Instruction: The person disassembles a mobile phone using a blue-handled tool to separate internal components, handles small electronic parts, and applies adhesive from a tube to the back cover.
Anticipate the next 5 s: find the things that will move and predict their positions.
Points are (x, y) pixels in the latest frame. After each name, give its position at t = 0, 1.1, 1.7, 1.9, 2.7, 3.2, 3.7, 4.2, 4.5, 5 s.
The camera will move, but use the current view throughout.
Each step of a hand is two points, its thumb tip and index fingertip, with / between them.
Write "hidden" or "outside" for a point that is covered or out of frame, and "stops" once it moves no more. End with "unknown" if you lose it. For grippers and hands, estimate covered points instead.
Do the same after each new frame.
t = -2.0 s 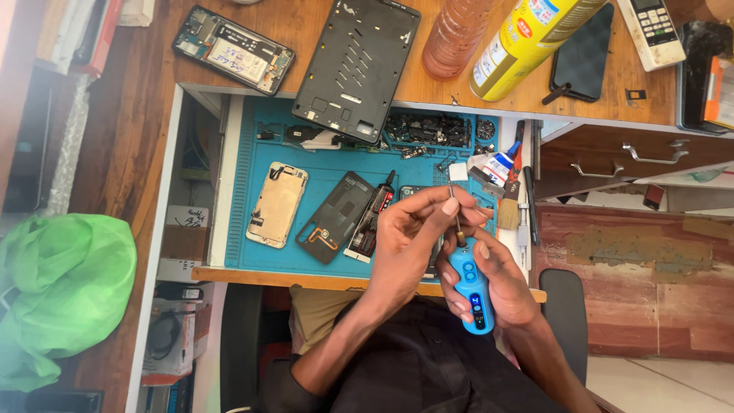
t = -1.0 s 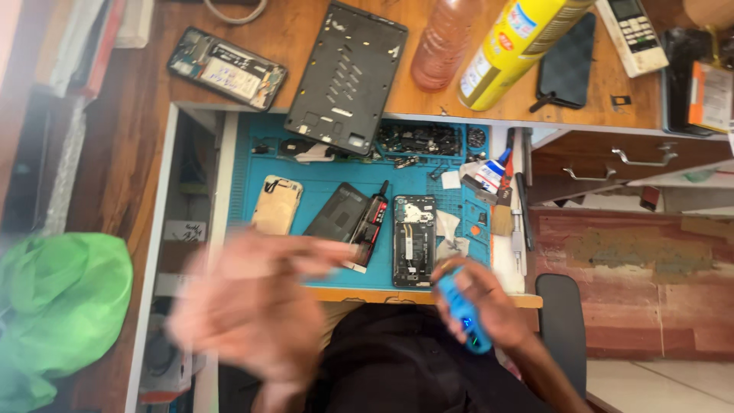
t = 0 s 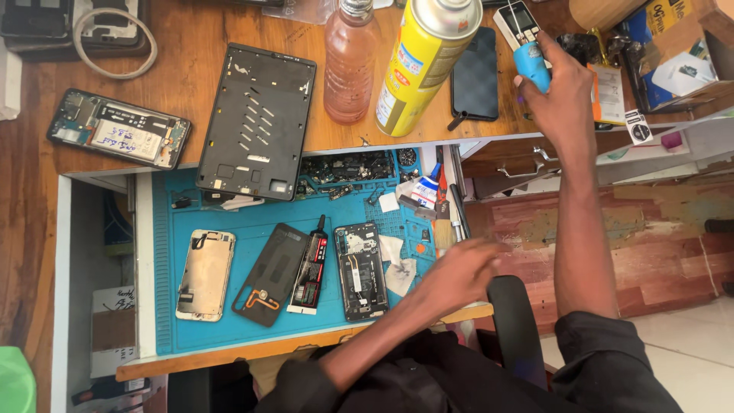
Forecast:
blue electric rotary tool: (531, 65) (441, 108) (438, 102) stops
black phone back cover with orange flex cable: (272, 274) (272, 274) (272, 274) (272, 274) (272, 274) (272, 274) (272, 274) (272, 274) (262, 277) (256, 296)
left hand: (491, 263)/(507, 249) (363, 259)/(364, 238) (402, 238)/(398, 217) (403, 235)/(398, 213) (382, 253)/(383, 241) (372, 267)/(374, 254) (350, 271)/(351, 258) (294, 276)/(282, 256) (298, 291)/(257, 260) (277, 299)/(250, 262)
right hand: (518, 81)/(541, 34) (419, 67)/(425, 30) (450, 166)/(445, 154) (419, 214)/(410, 190) (500, 214)/(493, 195) (432, 161)/(433, 152) (434, 162)/(431, 161) (416, 174)/(418, 167) (383, 213)/(382, 199) (300, 267)/(323, 225)

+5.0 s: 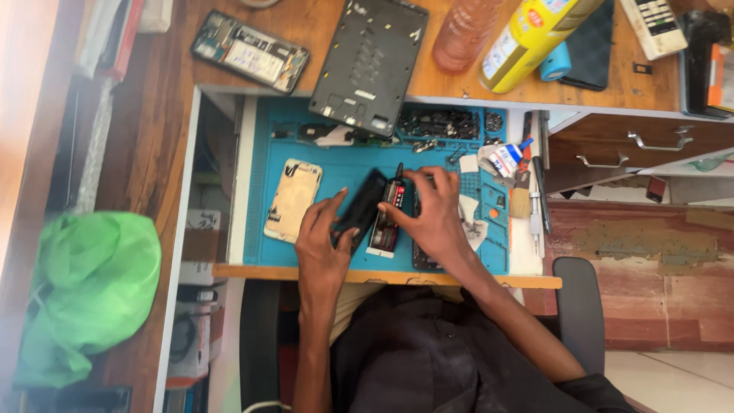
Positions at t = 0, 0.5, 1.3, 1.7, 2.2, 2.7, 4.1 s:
black phone back cover with orange flex cable: (360, 209) (317, 218) (353, 222) (327, 229) (350, 230) (344, 209) (364, 217)
black and red adhesive tube: (388, 216) (467, 190) (417, 222) (410, 275) (417, 265) (419, 248) (379, 208)
left hand: (358, 232)/(342, 192) (323, 225)/(310, 202) (375, 216)/(357, 174) (330, 208)/(354, 210) (301, 218)/(336, 216) (302, 215)/(336, 211) (378, 224)/(396, 217)
right hand: (383, 208)/(410, 174) (466, 185)/(490, 142) (411, 217)/(397, 217) (408, 285)/(395, 214) (421, 277)/(409, 270) (426, 261)/(419, 235) (448, 184)/(445, 178)

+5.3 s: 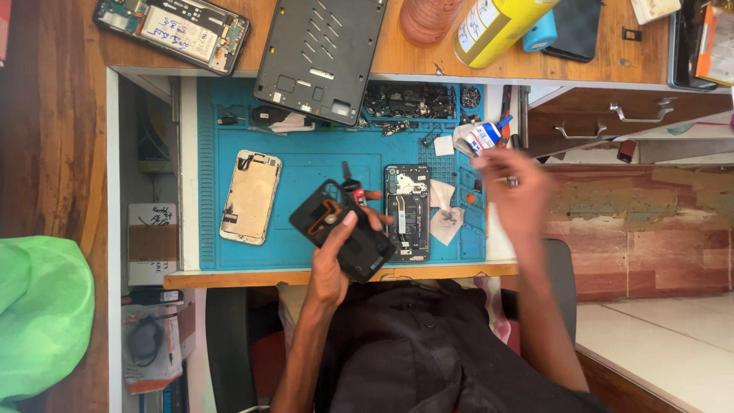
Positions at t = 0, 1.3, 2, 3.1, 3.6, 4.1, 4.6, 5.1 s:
black phone back cover with orange flex cable: (343, 231) (370, 233) (369, 233) (370, 234) (369, 233) (369, 235) (364, 236) (362, 236)
black and red adhesive tube: (357, 196) (381, 196) (380, 196) (379, 197) (378, 197) (378, 197) (374, 198) (371, 198)
left hand: (352, 214)/(375, 202) (386, 216)/(397, 202) (388, 216)/(400, 215) (386, 216)/(398, 208) (385, 216)/(398, 206) (384, 218)/(396, 207) (380, 220)/(391, 205) (378, 219)/(391, 212)
right hand: (480, 162)/(484, 154) (423, 191)/(429, 164) (426, 178)/(428, 161) (426, 179)/(429, 164) (426, 197)/(430, 167) (435, 172)/(436, 174) (402, 164)/(404, 159) (398, 170)/(400, 163)

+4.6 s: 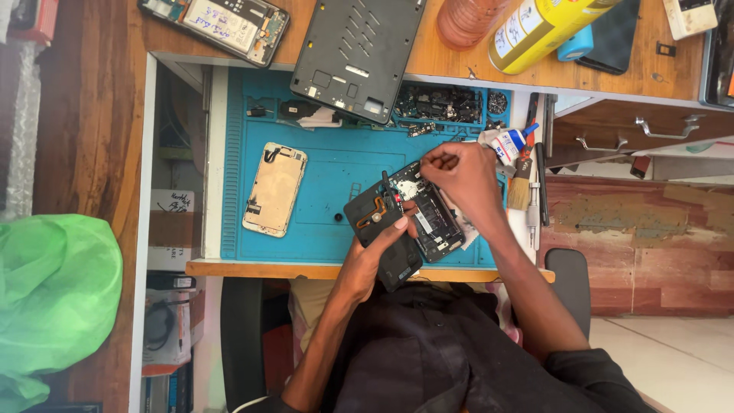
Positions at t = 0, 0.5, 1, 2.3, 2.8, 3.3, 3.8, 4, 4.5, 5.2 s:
black phone back cover with orange flex cable: (383, 235) (382, 235) (382, 235) (380, 234) (381, 234) (378, 236) (377, 235) (374, 234) (377, 216) (386, 237)
black and red adhesive tube: (396, 198) (393, 198) (393, 199) (390, 198) (392, 197) (388, 197) (388, 198) (387, 199) (391, 183) (404, 185)
small white cleaning wipe: hidden hidden hidden hidden hidden (453, 200) (453, 200) (453, 200) (463, 196) (469, 195)
left hand: (401, 220)/(411, 206) (399, 219)/(411, 213) (399, 218)/(411, 206) (394, 216)/(411, 206) (395, 216)/(412, 206) (390, 216)/(408, 221) (387, 215)/(405, 227) (385, 214)/(404, 227) (389, 195)/(409, 196) (375, 213)/(412, 193)
right hand: (424, 166)/(425, 161) (419, 172)/(421, 164) (420, 174)/(422, 164) (422, 175)/(425, 169) (422, 181)/(427, 166) (471, 170)/(464, 153) (524, 159)/(514, 164) (498, 178)/(518, 160) (483, 183)/(472, 171) (440, 239)/(415, 206)

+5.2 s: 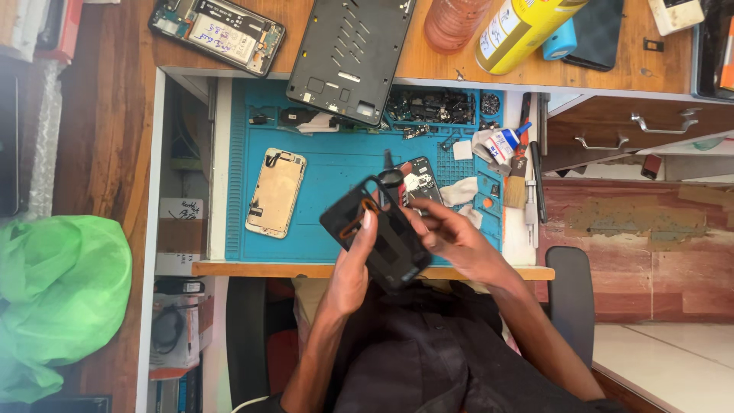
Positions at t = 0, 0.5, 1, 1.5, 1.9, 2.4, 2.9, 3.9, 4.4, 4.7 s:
black phone back cover with orange flex cable: (375, 234) (314, 216) (319, 221) (281, 228) (341, 223) (360, 229) (373, 231) (360, 206) stops
black and red adhesive tube: (393, 186) (403, 242) (423, 215) (589, 148) (523, 176) (485, 209) (469, 172) (433, 197) (400, 205) (397, 209)
left hand: (363, 210)/(400, 193) (263, 192)/(328, 196) (262, 204)/(321, 199) (226, 213)/(279, 202) (332, 200)/(363, 210) (362, 202)/(377, 172) (317, 201)/(374, 146) (297, 182)/(367, 138) (298, 184)/(361, 134) (300, 187)/(362, 134)
right hand: (431, 236)/(408, 207) (413, 244)/(405, 238) (466, 212)/(458, 204) (623, 166)/(610, 167) (553, 164)/(534, 150) (517, 157)/(461, 162) (521, 158)/(459, 142) (483, 194)/(417, 166) (430, 224)/(401, 174) (425, 225)/(400, 175)

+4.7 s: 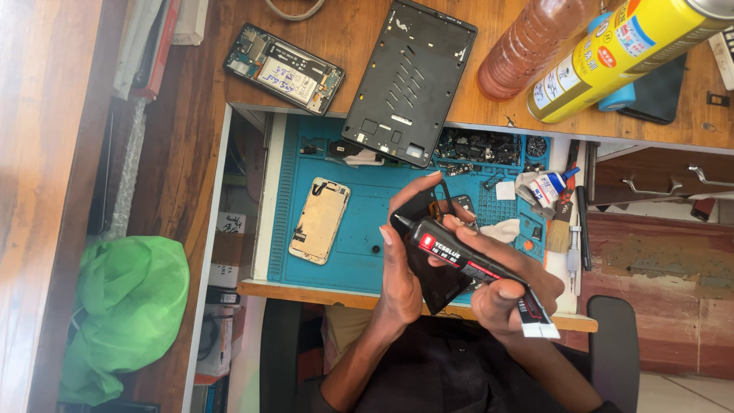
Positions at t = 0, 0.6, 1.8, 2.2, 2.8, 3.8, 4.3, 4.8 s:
black phone back cover with orange flex cable: (432, 249) (435, 250) (433, 248) (432, 248) (431, 250) (431, 255) (433, 249) (458, 249)
black and red adhesive tube: (470, 263) (480, 259) (481, 251) (481, 251) (502, 240) (504, 240) (546, 223) (543, 180)
left hand: (376, 231)/(433, 179) (377, 235)/(432, 179) (373, 242)/(420, 177) (374, 241)/(420, 177) (397, 254)/(397, 207) (372, 250)/(416, 177) (384, 268)/(392, 172) (502, 320)/(382, 215)
right hand: (506, 288)/(471, 226) (517, 287)/(475, 227) (517, 269)/(475, 219) (518, 263)/(474, 220) (533, 256)/(490, 209) (534, 250)/(493, 204) (591, 222)/(528, 193) (577, 179)/(528, 161)

